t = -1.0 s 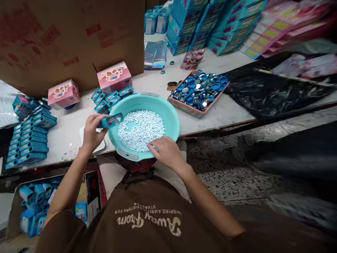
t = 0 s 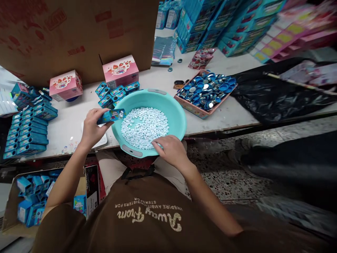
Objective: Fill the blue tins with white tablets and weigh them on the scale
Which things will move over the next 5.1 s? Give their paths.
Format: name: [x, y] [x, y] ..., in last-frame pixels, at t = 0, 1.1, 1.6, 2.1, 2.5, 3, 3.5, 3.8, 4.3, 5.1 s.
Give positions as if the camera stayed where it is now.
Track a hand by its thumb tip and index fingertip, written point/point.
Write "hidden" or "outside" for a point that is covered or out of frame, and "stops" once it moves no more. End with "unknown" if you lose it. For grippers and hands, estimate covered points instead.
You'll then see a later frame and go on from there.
blue tin: [112, 116] [84, 126] [84, 127] [84, 127] [84, 127] [55, 126] [43, 119] stops
blue tin: [105, 101] [105, 101] [105, 101] [105, 101] [105, 101] [105, 101] [105, 101] [105, 101] [101, 106] [104, 129]
left hand: [112, 122]/[110, 112] [89, 130]/[84, 124] [65, 144]/[71, 140] [64, 142]/[72, 137] [86, 131]/[72, 119] [56, 129]/[57, 121] [48, 118]/[44, 118] [76, 112]/[69, 108] [103, 111]/[98, 105] [105, 130]/[98, 126]

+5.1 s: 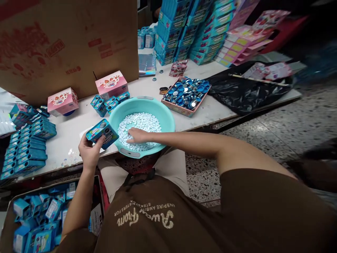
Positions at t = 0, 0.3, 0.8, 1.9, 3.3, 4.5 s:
blue tin: [103, 134] [87, 134] [96, 131] [135, 129] [87, 139] [88, 138]
handful of white tablets: hidden [131, 142] [135, 127] [141, 117] hidden hidden
left hand: [104, 135]/[97, 133] [91, 137]/[82, 133] [96, 133]/[90, 130] [138, 131]/[133, 124] [88, 140]/[82, 136] [71, 155]/[75, 152]
right hand: [128, 141]/[129, 136] [126, 143]/[133, 145] [128, 120]/[130, 123] [137, 100]/[144, 111] unknown

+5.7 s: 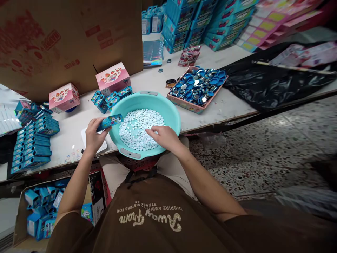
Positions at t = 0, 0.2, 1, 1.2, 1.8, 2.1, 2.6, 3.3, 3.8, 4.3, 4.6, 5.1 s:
blue tin: [110, 122] [100, 121] [86, 136] [86, 136] [86, 136] [86, 136] [88, 120] [109, 121] [98, 121] [81, 133] [84, 136] [87, 138]
left hand: [111, 127]/[106, 119] [103, 127]/[96, 121] [87, 140]/[80, 135] [74, 146]/[73, 144] [68, 154]/[77, 153] [79, 150]/[77, 147] [92, 128]/[83, 121] [110, 126]/[107, 118] [100, 127]/[94, 120] [84, 136]/[78, 133] [87, 139]/[81, 136] [78, 143]/[76, 140]
right hand: [146, 130]/[156, 138] [146, 130]/[155, 138] [142, 137]/[151, 144] [143, 137]/[152, 144] [143, 139]/[152, 145] [142, 139]/[152, 145] [145, 135]/[153, 142] [145, 134]/[153, 142] [145, 134]/[154, 142] [146, 137]/[155, 145] [145, 139]/[154, 146] [144, 140]/[153, 147]

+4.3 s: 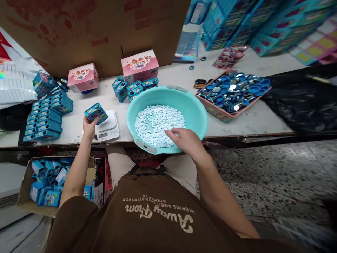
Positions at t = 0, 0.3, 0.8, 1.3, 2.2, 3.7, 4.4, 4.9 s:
blue tin: [96, 114] [97, 118] [100, 120] stops
left hand: [98, 118]/[92, 113] [100, 121]/[94, 118] [90, 124]/[88, 120] [83, 132]/[89, 133] [84, 132]/[88, 134] [86, 133]/[90, 137] [86, 133]/[90, 136] [84, 131]/[88, 133]
right hand: [165, 131]/[174, 140] [163, 133]/[171, 142] [162, 134]/[170, 142] [162, 136]/[170, 144] [155, 127]/[160, 128] [96, 94]/[95, 106] [108, 90]/[113, 105] [147, 124]/[151, 128]

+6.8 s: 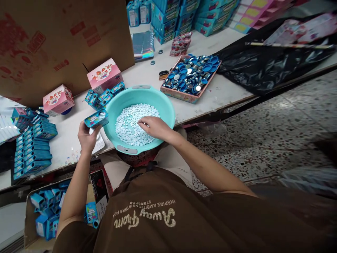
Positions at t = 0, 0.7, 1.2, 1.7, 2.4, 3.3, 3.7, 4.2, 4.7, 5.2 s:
blue tin: [97, 119] [81, 135] [83, 137] stops
left hand: [100, 126]/[91, 121] [86, 137]/[79, 136] [70, 154]/[74, 153] [72, 154]/[77, 152] stops
right hand: [140, 124]/[137, 127] [143, 130]/[144, 133] [144, 134]/[147, 136] [145, 136]/[149, 137] [126, 139]/[126, 138] [94, 127]/[95, 126] [83, 132]/[83, 132] [83, 133]/[82, 131] [81, 125]/[84, 126] [130, 134]/[129, 131]

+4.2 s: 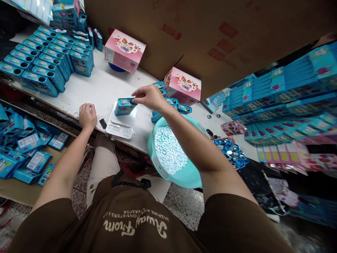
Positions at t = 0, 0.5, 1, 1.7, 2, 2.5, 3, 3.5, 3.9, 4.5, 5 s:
blue tin: [125, 106] [125, 106] [125, 106] [125, 106] [125, 106] [104, 89] [72, 61] [77, 58] stops
blue tin: [156, 94] [156, 94] [156, 94] [156, 94] [156, 94] [156, 94] [156, 94] [156, 94] [158, 85] [127, 99] [126, 103]
left hand: [93, 106]/[94, 109] [93, 105]/[94, 108] [93, 103]/[94, 106] [93, 103]/[94, 106] [102, 98]/[102, 94] [102, 91]/[106, 85] [78, 64]/[72, 59] [133, 83]/[133, 77] [156, 92]/[156, 80] [126, 103]/[125, 92] [114, 103]/[108, 91]
right hand: [132, 101]/[130, 97] [157, 98]/[155, 101] [161, 144]/[159, 140] [158, 146]/[156, 146] [159, 148]/[157, 147] [167, 156]/[164, 153] [166, 161]/[163, 158] [172, 158]/[166, 158] [175, 159]/[167, 160] [174, 162]/[167, 164] [174, 163]/[167, 164]

